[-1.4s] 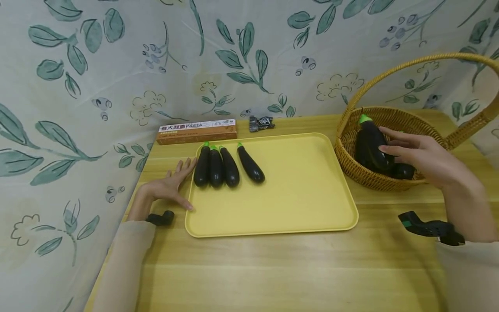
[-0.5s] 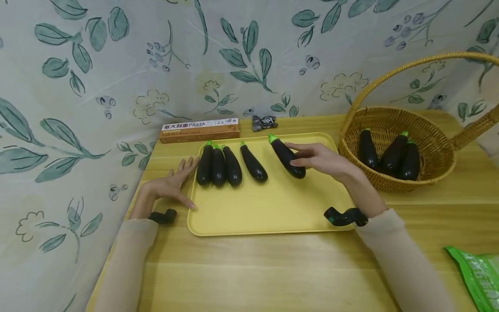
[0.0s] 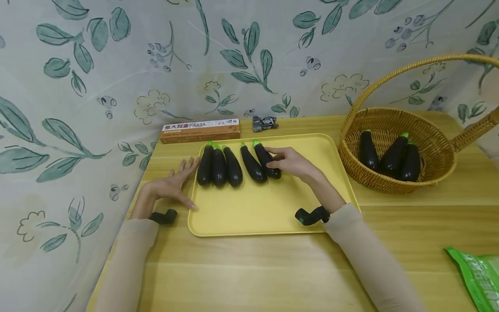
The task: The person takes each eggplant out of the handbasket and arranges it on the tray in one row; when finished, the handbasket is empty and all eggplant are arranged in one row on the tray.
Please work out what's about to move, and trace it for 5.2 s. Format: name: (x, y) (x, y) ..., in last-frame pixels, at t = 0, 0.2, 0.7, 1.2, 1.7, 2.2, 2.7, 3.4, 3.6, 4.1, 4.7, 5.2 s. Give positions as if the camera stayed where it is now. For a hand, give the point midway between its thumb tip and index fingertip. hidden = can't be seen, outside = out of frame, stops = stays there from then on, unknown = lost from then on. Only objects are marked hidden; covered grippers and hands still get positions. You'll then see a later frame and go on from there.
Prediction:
dark purple eggplant: (368, 150) (368, 150) (368, 150) (368, 150) (368, 150) (368, 150) (368, 150) (365, 150) (365, 150) (364, 150) (364, 146) (387, 147)
right hand: (269, 156) (265, 159) (264, 160) (266, 158) (295, 147) (350, 144) (379, 137) (371, 141) (371, 141) (370, 141) (370, 137) (393, 136)

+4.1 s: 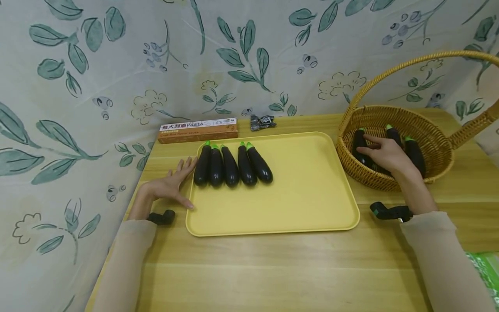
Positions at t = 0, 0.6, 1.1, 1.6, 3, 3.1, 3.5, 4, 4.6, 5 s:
dark purple eggplant: (362, 148) (361, 145) (384, 145) (340, 166) (271, 165) stops
dark purple eggplant: (394, 146) (394, 146) (394, 146) (394, 146) (394, 146) (394, 146) (394, 146) (394, 146) (394, 146) (373, 156)
right hand: (367, 139) (367, 135) (391, 134) (345, 156) (272, 157) (272, 157) (279, 153) (315, 151) (385, 129) (385, 134)

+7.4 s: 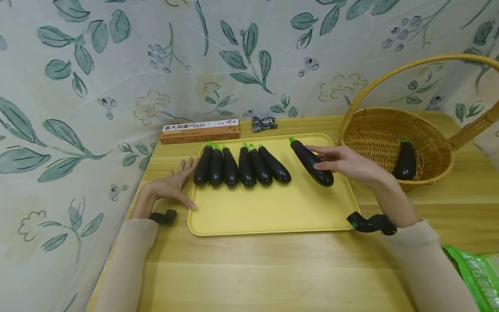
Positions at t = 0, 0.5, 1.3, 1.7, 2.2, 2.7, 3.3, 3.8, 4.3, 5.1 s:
dark purple eggplant: (311, 162) (288, 162) stops
right hand: (314, 155) (290, 156) (293, 153) (314, 147) (375, 136) (416, 137) (415, 141) (412, 144) (408, 146) (400, 140)

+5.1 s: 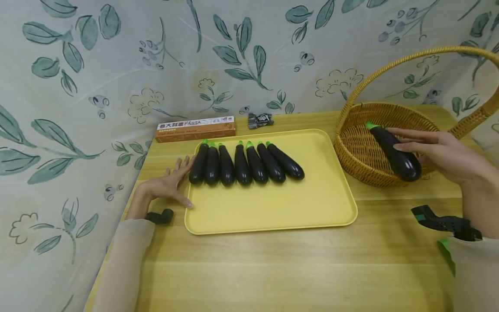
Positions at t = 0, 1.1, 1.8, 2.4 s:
dark purple eggplant: (395, 153) (303, 157) (297, 159) (297, 159)
right hand: (397, 136) (304, 147) (297, 149) (296, 148)

